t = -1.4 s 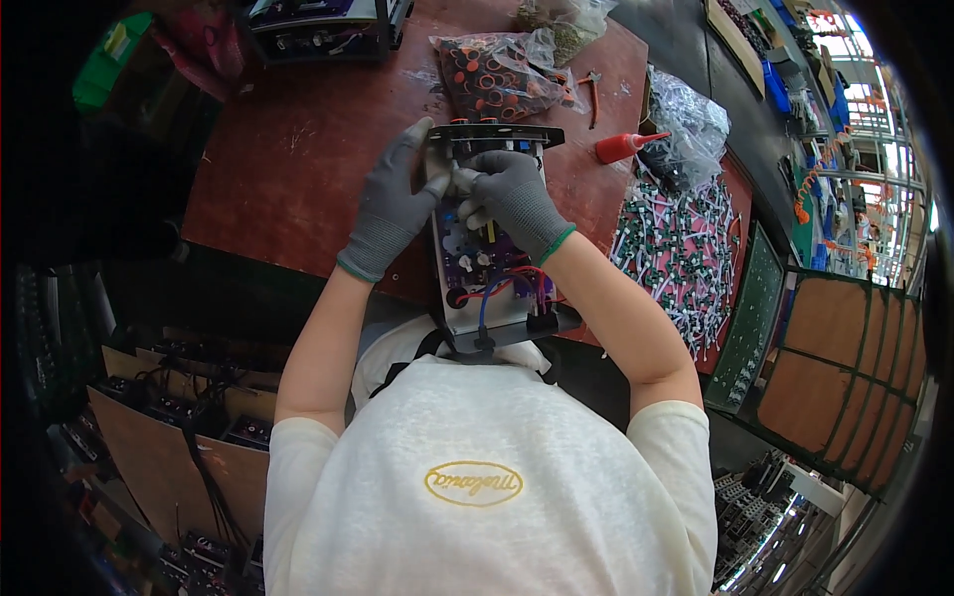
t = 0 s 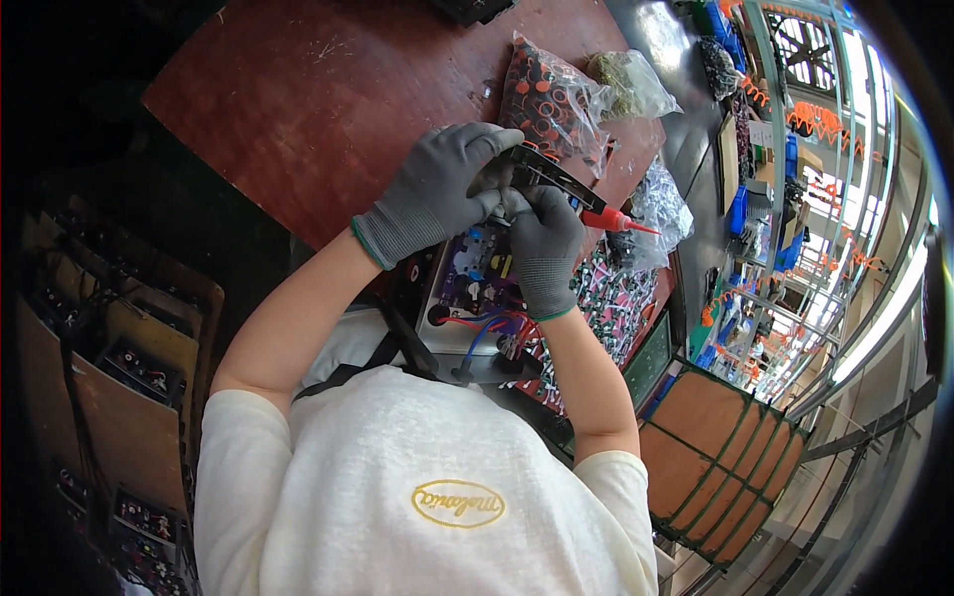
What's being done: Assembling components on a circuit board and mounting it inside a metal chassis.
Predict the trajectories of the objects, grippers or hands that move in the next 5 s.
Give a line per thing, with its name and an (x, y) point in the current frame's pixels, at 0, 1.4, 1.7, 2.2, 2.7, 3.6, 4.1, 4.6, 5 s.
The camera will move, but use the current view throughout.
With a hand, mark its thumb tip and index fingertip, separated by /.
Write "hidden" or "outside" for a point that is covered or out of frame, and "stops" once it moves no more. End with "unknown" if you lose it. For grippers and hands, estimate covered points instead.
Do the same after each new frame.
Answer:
red glue squeeze bottle: (604, 219) (593, 211) (720, 353) (691, 314) (692, 255) (687, 237) stops
left hand: (496, 187)/(517, 132) (521, 215)/(510, 203) (520, 215)/(508, 208) (519, 220)/(509, 211) stops
right hand: (509, 196)/(517, 199) (590, 215)/(595, 210) (736, 368)/(735, 347) (713, 324)/(701, 289) (684, 237)/(696, 229) (667, 208)/(693, 210) stops

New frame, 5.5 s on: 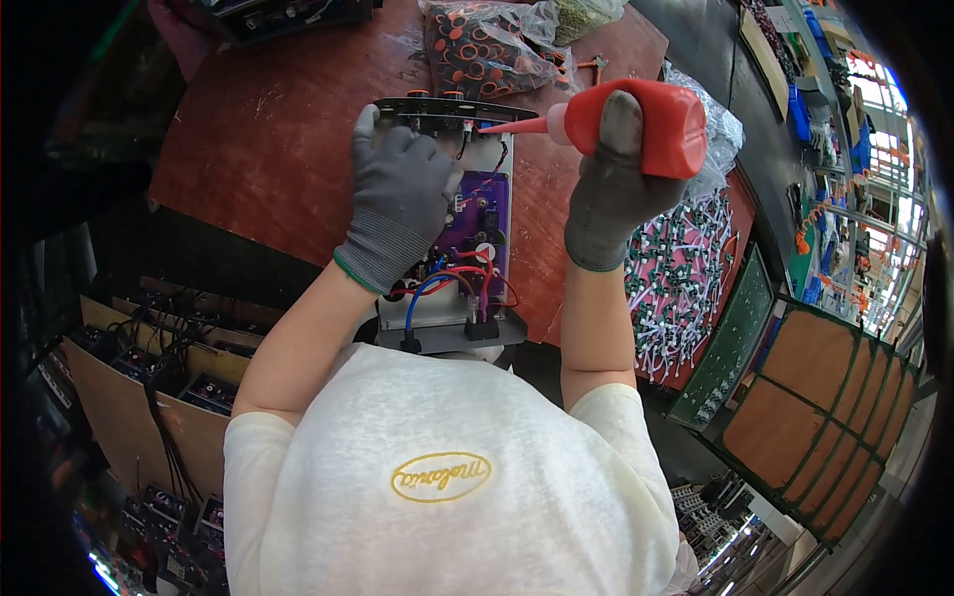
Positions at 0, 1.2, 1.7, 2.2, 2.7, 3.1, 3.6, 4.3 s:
red glue squeeze bottle: (626, 127) (562, 167) (559, 173) (569, 177) (564, 172) (562, 172) (551, 179) (600, 193)
left hand: (453, 169)/(440, 169) (453, 166)/(433, 162) (454, 164)/(437, 161) (453, 165)/(435, 163) (454, 165)/(433, 161) (454, 166)/(434, 163) (453, 165)/(433, 161) (396, 78)/(414, 79)
right hand: (599, 102)/(639, 97) (491, 162)/(562, 139) (496, 155)/(579, 139) (505, 156)/(589, 146) (496, 157)/(566, 141) (499, 152)/(579, 142) (489, 160)/(570, 147) (626, 186)/(594, 192)

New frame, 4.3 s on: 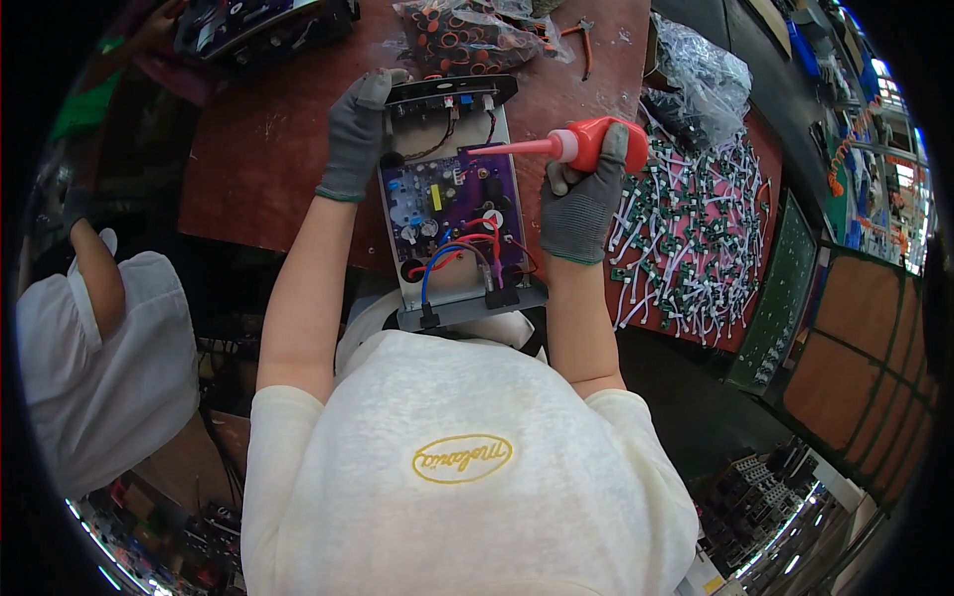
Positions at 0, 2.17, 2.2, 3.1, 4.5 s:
metal chassis with purple circuit board: (453, 206) (381, 229) (380, 230) (368, 232) (368, 233)
red glue squeeze bottle: (599, 146) (471, 67) (476, 71) (428, 69) (448, 71)
left hand: (381, 79)/(402, 77) (270, 131)/(317, 120) (269, 131)/(317, 120) (258, 135)/(311, 122) (259, 135)/(312, 121)
right hand: (623, 134)/(593, 147) (473, 30)/(457, 50) (476, 33)/(463, 51) (396, 48)/(418, 40) (412, 53)/(438, 42)

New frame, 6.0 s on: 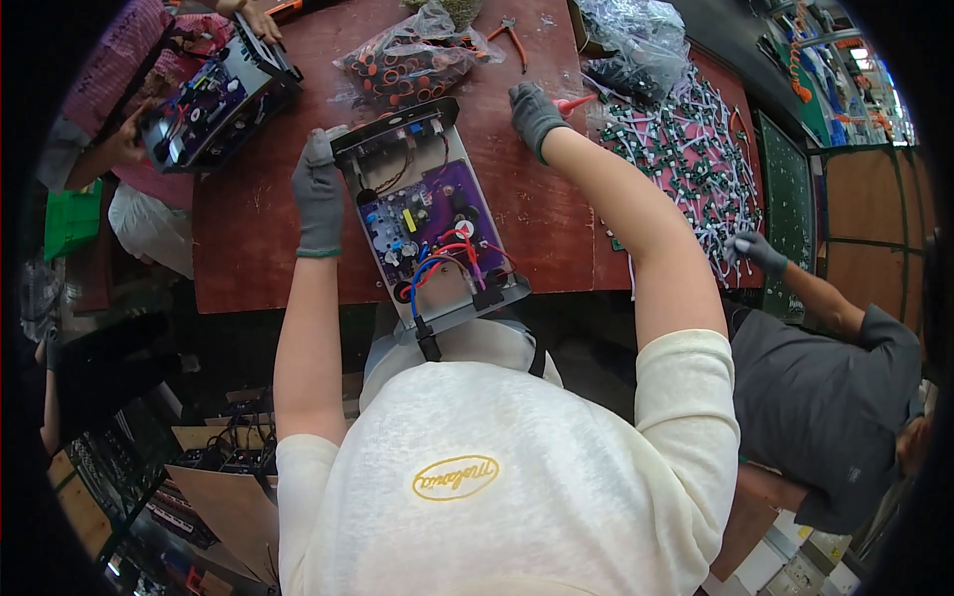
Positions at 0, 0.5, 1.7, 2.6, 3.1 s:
metal chassis with purple circuit board: (425, 222) (417, 226) (552, 250) (649, 493) hidden
left hand: (312, 137)/(337, 131) (337, 148)/(349, 141) (537, 136)/(545, 126) (274, 285)/(273, 264) (253, 294)/(251, 277)
right hand: (530, 116)/(525, 110) (510, 279)/(548, 249) (586, 345)/(577, 345) (396, 216)/(400, 193) (400, 189)/(405, 174)

